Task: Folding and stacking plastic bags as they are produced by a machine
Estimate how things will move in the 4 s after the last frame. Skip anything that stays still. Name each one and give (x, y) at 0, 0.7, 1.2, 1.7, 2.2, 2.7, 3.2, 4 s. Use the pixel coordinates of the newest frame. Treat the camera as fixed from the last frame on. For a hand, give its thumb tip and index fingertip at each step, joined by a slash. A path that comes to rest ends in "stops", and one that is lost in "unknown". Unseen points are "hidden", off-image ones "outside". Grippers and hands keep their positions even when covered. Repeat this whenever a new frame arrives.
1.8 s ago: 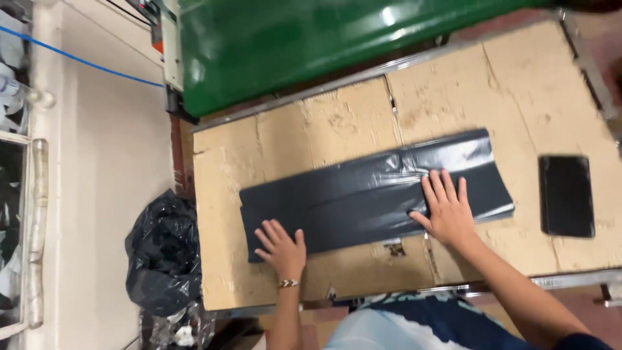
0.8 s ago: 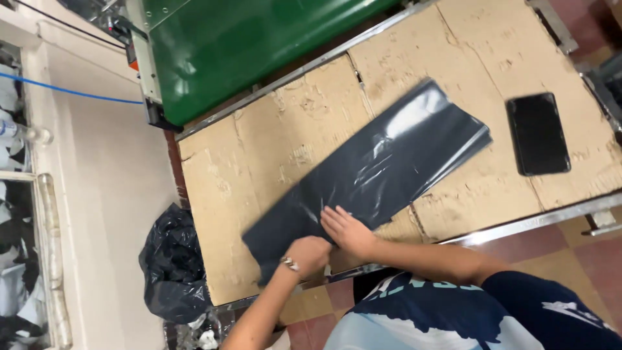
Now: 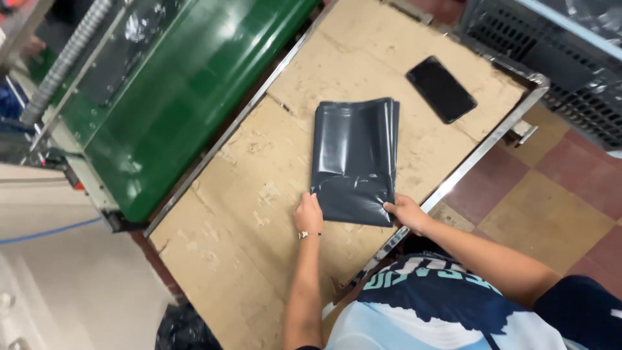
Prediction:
black plastic bag stack: (355, 162) (382, 150) outside outside outside outside hidden hidden
left hand: (315, 195)/(312, 200) (346, 133)/(341, 129) outside outside outside (591, 56)/(597, 61) (356, 198)/(379, 172) (332, 200)/(303, 225)
right hand: (380, 206)/(381, 208) (404, 168)/(405, 159) outside outside outside (616, 36)/(581, 33) (394, 206)/(390, 202) (317, 215)/(301, 238)

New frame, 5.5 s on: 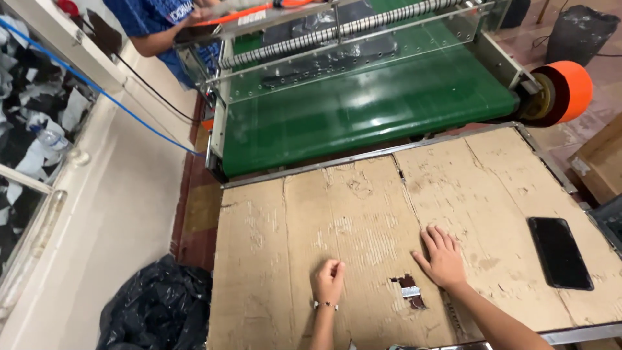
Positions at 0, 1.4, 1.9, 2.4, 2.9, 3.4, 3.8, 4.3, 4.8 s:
black plastic bag stack: (326, 44) (326, 44) (348, 100) (358, 164) (369, 260) (370, 204) (364, 210) (369, 240) (375, 226)
left hand: (342, 263)/(341, 265) (345, 178)/(346, 183) (318, 165)/(326, 168) (333, 266)/(326, 258) unknown
right hand: (412, 252)/(422, 230) (414, 261)/(424, 235) (414, 256)/(421, 236) (466, 228)/(493, 202) (563, 305)/(571, 304) (491, 241)/(494, 241) (503, 256)/(511, 261) (481, 295)/(490, 291) (377, 235)/(381, 212)

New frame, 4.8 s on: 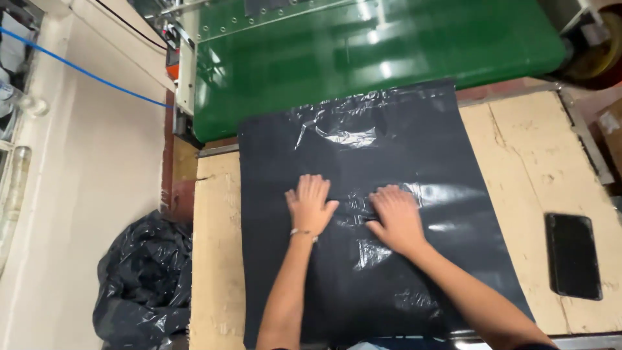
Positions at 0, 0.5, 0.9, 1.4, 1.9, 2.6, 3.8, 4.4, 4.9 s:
black plastic bag stack: (369, 214) (368, 203) (372, 213) (380, 251) (375, 244) (362, 253) (372, 264) (378, 251) (381, 263)
left hand: (333, 203)/(321, 182) (339, 179)/(341, 174) (286, 162)/(310, 163) (231, 210)/(223, 204) (306, 199)/(295, 180) (231, 228)/(230, 230) (330, 269)/(305, 245) (359, 245)/(334, 210) (300, 297)/(298, 284)
right hand: (370, 223)/(377, 197) (431, 117)/(461, 99) (450, 127)/(456, 125) (486, 199)/(475, 190) (392, 193)/(394, 164) (497, 186)/(498, 191) (396, 268)/(411, 231) (366, 241)/(386, 204) (360, 279)/(365, 246)

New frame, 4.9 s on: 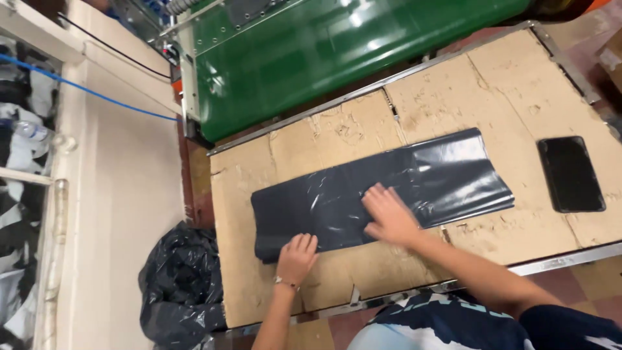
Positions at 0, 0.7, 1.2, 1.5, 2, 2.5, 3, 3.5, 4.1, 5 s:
black plastic bag stack: (379, 196) (417, 207) (424, 196) (428, 197) (436, 207) outside outside outside outside hidden
left hand: (317, 255)/(313, 242) (372, 210)/(361, 200) (366, 210)/(362, 208) (354, 203)/(350, 207) (409, 181)/(400, 175) outside outside outside outside (449, 246)/(448, 241)
right hand: (369, 227)/(369, 197) (428, 242)/(418, 241) (430, 238)/(427, 234) (445, 240)/(442, 236) (471, 249)/(474, 242) outside outside outside outside (467, 269)/(461, 271)

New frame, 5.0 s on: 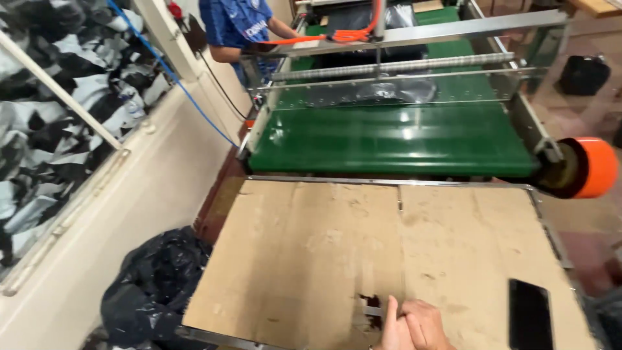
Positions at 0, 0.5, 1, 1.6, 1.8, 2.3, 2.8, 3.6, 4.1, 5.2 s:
right hand: (408, 313)/(404, 321) (337, 276)/(324, 272) (315, 276)/(323, 261) (410, 272)/(425, 257) (412, 272)/(426, 256) (410, 271)/(424, 255) (413, 269)/(427, 257) (412, 272)/(426, 258) (412, 272)/(426, 258) (413, 278)/(427, 261)

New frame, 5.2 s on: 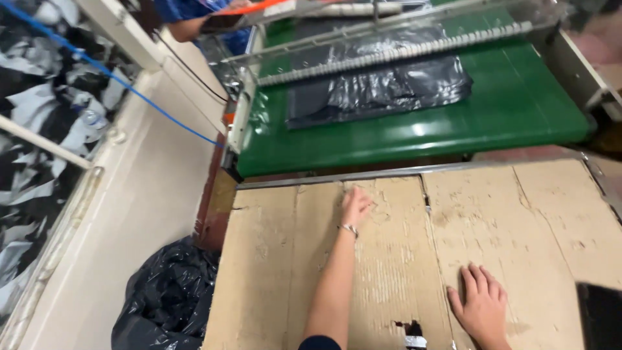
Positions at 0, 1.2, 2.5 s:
black plastic bag stack: (374, 73) (369, 295) (384, 262)
right hand: (450, 291)/(464, 268) outside (539, 348)/outside

